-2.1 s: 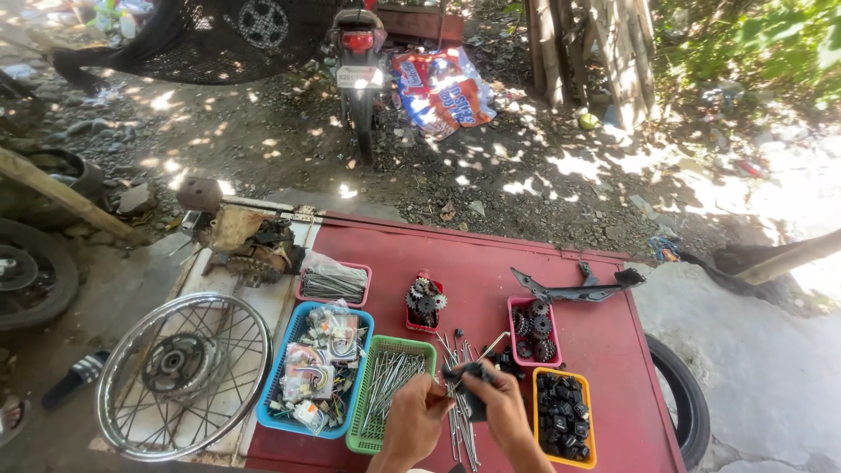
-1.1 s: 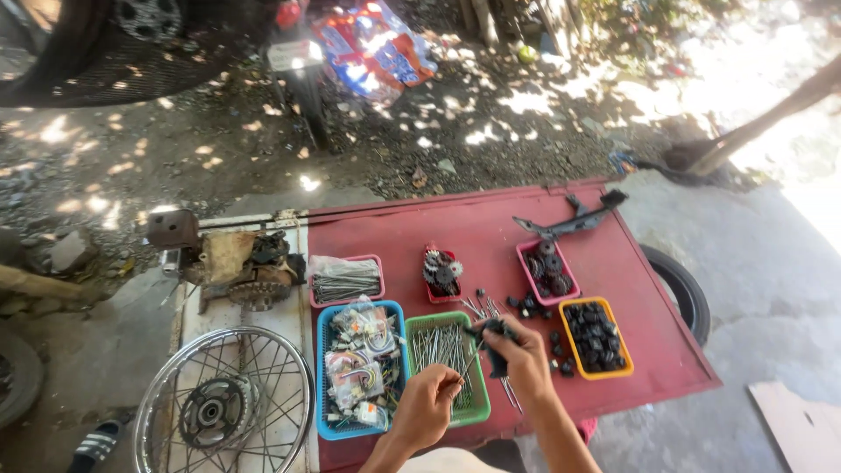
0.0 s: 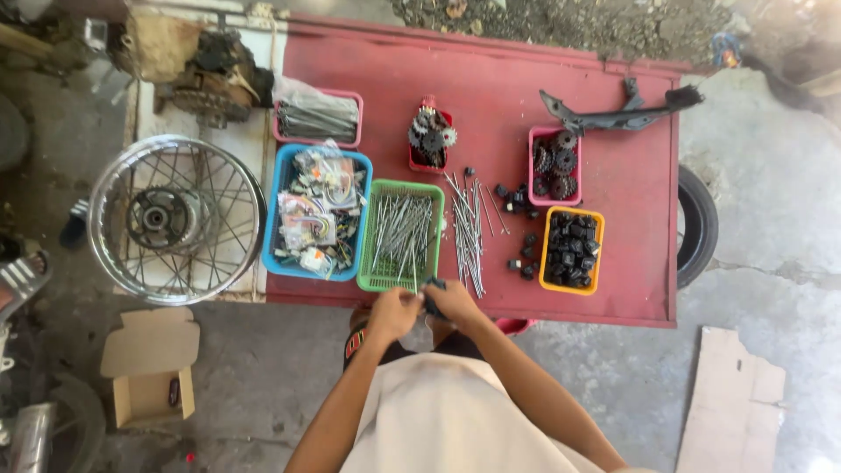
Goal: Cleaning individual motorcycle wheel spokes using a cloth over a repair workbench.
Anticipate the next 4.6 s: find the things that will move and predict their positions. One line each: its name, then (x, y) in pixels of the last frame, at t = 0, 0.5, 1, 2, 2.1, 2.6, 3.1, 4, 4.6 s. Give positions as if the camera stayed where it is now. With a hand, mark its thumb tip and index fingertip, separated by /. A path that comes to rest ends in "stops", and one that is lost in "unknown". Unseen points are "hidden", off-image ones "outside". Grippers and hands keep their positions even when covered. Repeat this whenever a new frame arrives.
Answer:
dark cloth: (434, 297) (472, 316) (483, 301) (471, 303) (470, 302) (473, 308) (472, 310) (501, 206) (488, 195)
bundle of metal spokes: (468, 239) (468, 239) (468, 239) (456, 227) (457, 225) (462, 232) (467, 221) (508, 263) (409, 241)
left hand: (420, 299)/(414, 302) (436, 307)/(430, 307) (454, 309)/(451, 311) (458, 289)/(470, 307) (457, 287)/(465, 306) (471, 295)/(467, 310) (478, 289)/(476, 302) (483, 244)/(473, 264) (428, 188)/(443, 207)
right hand: (423, 291)/(426, 299) (462, 307)/(465, 315) (473, 300)/(479, 305) (464, 307)/(469, 316) (463, 307)/(469, 315) (465, 311)/(473, 321) (465, 312)/(468, 319) (492, 185)/(483, 170) (484, 166)/(472, 179)

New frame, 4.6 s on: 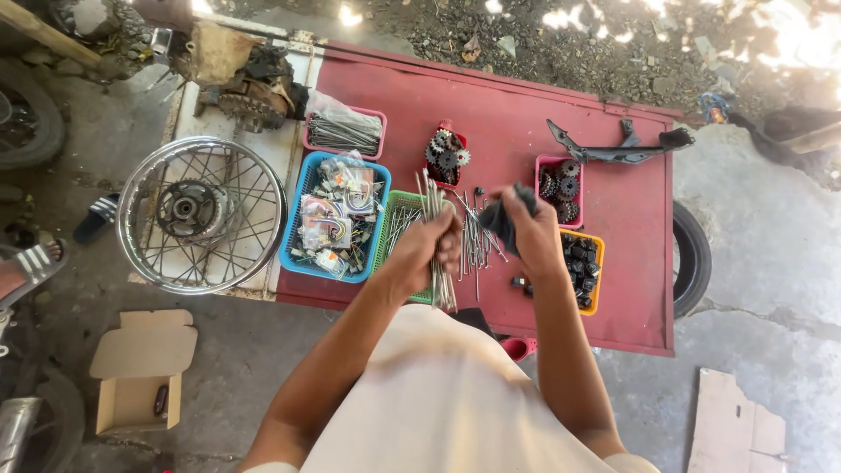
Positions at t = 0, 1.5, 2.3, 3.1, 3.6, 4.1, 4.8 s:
dark cloth: (506, 217) (454, 254) (484, 250) (459, 265) (474, 266) (484, 261) (467, 274)
bundle of metal spokes: (436, 244) (422, 196) (435, 195) (430, 196) (434, 194) (430, 192) (433, 198)
left hand: (447, 206)/(460, 225) (404, 148)/(416, 154) (406, 143)/(422, 148) (423, 138)/(435, 146) (424, 135)/(438, 142) (407, 134)/(422, 140) (419, 137)/(432, 145)
right hand: (504, 188)/(490, 200) (432, 244)/(441, 234) (479, 233)/(462, 214) (460, 237)/(445, 251) (467, 249)/(470, 276) (476, 240)/(468, 246) (466, 253)/(457, 253)

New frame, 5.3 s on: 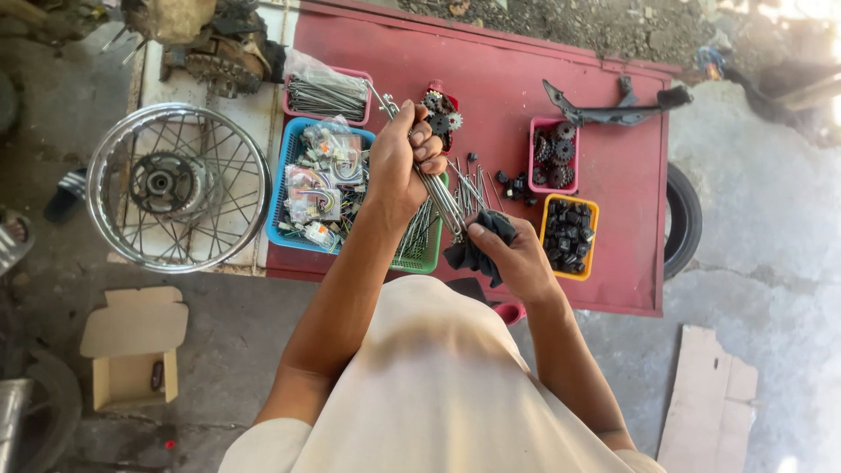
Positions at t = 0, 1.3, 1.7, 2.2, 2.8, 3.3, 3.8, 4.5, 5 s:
dark cloth: (478, 247) (452, 271) (487, 285) (503, 176) (497, 155) (478, 201) (496, 216) (497, 211) (510, 172)
bundle of metal spokes: (424, 171) (385, 175) (376, 183) (447, 222) (467, 246) (426, 249) (412, 248) (458, 236) (445, 245)
single metal spoke: hidden hidden hidden hidden hidden (456, 185) (469, 212) (499, 178) (492, 176)
left hand: (404, 103)/(419, 110) (332, 96)/(350, 106) (349, 77)/(373, 91) (483, 187)/(495, 212) (493, 212)/(493, 234) (448, 226)/(455, 244) (438, 229)/(431, 256) (484, 233)/(492, 244) (468, 229)/(476, 239)
right hand: (470, 224)/(465, 241) (432, 254)/(439, 278) (470, 276)/(482, 299) (492, 195)/(522, 211) (475, 151)/(458, 153) (464, 185)/(456, 195) (482, 195)/(480, 207) (483, 208)/(485, 222) (507, 155)/(498, 162)

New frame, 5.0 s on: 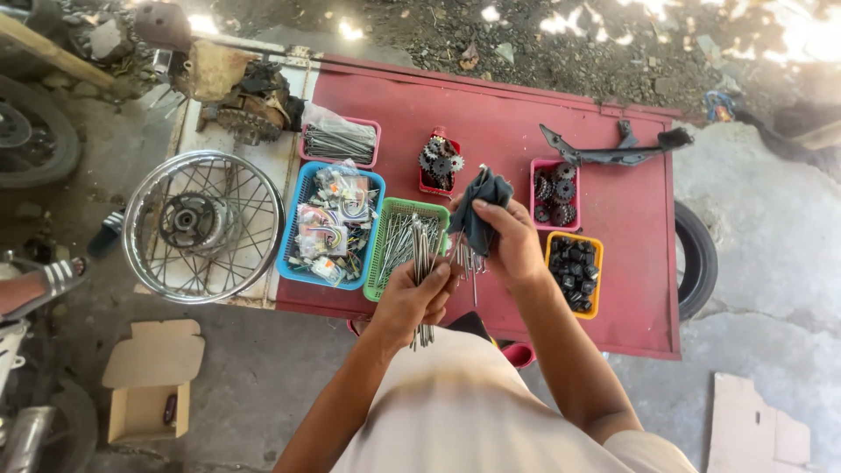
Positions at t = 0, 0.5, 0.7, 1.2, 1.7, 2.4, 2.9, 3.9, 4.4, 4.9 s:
dark cloth: (480, 210) (449, 230) (451, 235) (459, 234) (458, 253) (463, 207) (469, 236) (452, 227) (437, 228) (455, 222)
bundle of metal spokes: (423, 280) (369, 271) (363, 271) (395, 269) (416, 285) (387, 253) (381, 250) (409, 250) (389, 237) (368, 248)
single metal spoke: (465, 214) (439, 223) (442, 226) (464, 216) (461, 219) (445, 216) (445, 232) (449, 200) (446, 193) (426, 226)
left hand: (446, 265)/(453, 275) (392, 250)/(405, 263) (394, 263)/(397, 278) (428, 269)/(425, 272) (448, 273)/(444, 278) (412, 257)/(411, 263) (406, 258)/(394, 272) (444, 256)/(435, 256) (415, 245)/(413, 253) (397, 263)/(388, 266)
right hand: (476, 194)/(469, 201) (447, 223)/(439, 218) (451, 231)/(442, 222) (457, 223)/(449, 220) (454, 248)/(444, 243) (468, 200)/(459, 190) (474, 231)/(471, 224) (453, 220)/(443, 222) (435, 221)/(422, 219) (459, 211)/(451, 204)

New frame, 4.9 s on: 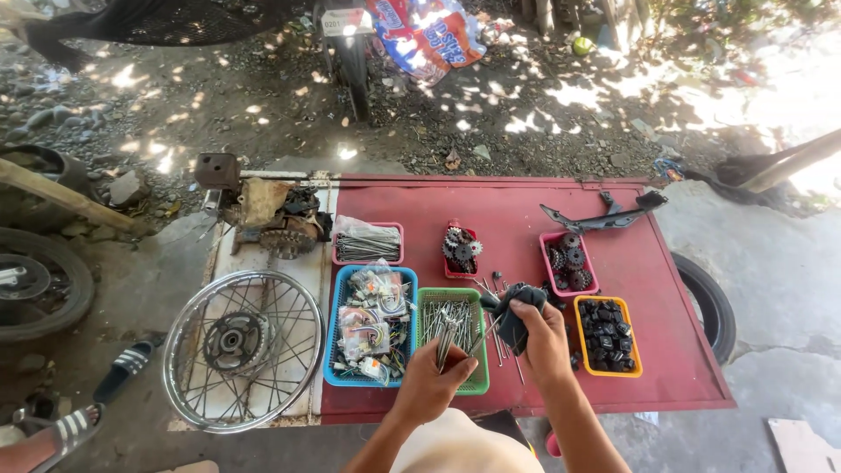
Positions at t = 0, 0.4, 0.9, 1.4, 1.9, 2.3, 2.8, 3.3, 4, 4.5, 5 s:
dark cloth: (516, 315) (515, 315) (531, 326) (505, 336) (491, 346) (554, 310) (535, 344) (499, 338) (461, 397) (502, 337) (497, 335)
bundle of metal spokes: (442, 355) (463, 342) (499, 354) (467, 341) (438, 351) (491, 363) (494, 357) (450, 362) (428, 398) (473, 378) (474, 388)
single metal spoke: (491, 325) (511, 299) (532, 300) (508, 297) (494, 318) (532, 324) (532, 313) (491, 296) (450, 366) hidden hidden
left hand: (472, 365)/(465, 369) (494, 348)/(489, 351) (526, 349)/(526, 352) (490, 347)/(488, 356) (469, 365)/(460, 366) (513, 359)/(514, 379) (523, 359)/(518, 367) (471, 339)/(476, 363) (436, 384)/(438, 397) (468, 354)/(486, 368) (471, 361)/(488, 372)
right hand: (519, 305)/(508, 300) (517, 310)/(505, 307) (530, 321)/(516, 320) (503, 332)/(490, 327) (490, 338)/(481, 336) (557, 300)/(544, 293) (539, 344)/(514, 323) (479, 329)/(474, 331) (449, 391)/(455, 400) (490, 325)/(492, 333) (477, 331)/(492, 344)

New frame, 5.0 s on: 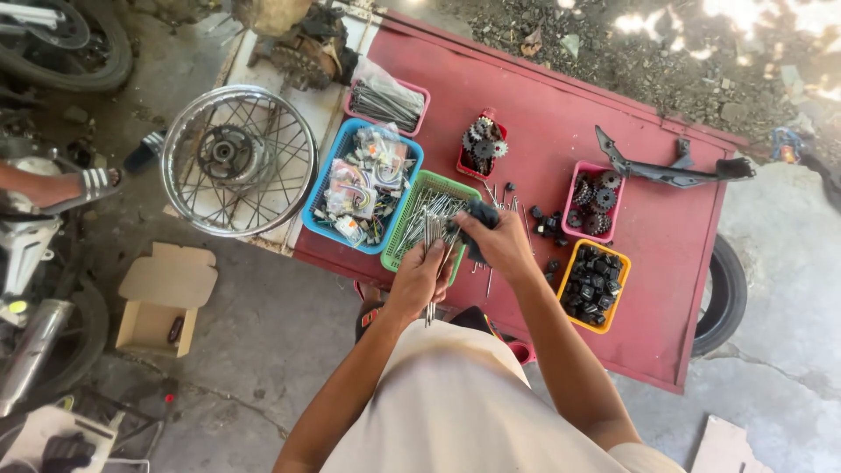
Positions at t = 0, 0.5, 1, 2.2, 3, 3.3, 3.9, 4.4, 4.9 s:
dark cloth: (476, 227) (436, 211) (490, 225) (553, 217) (494, 226) (461, 240) (523, 214) (526, 193) (463, 223)
bundle of metal spokes: (432, 265) (403, 223) (411, 240) (467, 256) (428, 235) (425, 211) (464, 246) (463, 235) (428, 215)
single metal spoke: (453, 242) (455, 179) (467, 228) (523, 237) (473, 235) (495, 204) (508, 231) (510, 198) (492, 188)
left hand: (439, 241)/(452, 257) (426, 213)/(426, 223) (428, 248)/(428, 259) (491, 271)/(496, 269) (442, 266)/(441, 263) (448, 245)/(435, 238) (491, 270)/(491, 261) (496, 253)/(486, 247) (448, 231)/(449, 237)
right hand: (458, 216)/(467, 234) (456, 194)/(432, 182) (506, 208)/(491, 204) (564, 199)/(551, 192) (504, 217)/(493, 204) (463, 232)/(452, 222) (532, 199)/(520, 196) (525, 171)/(509, 179) (467, 206)/(454, 210)

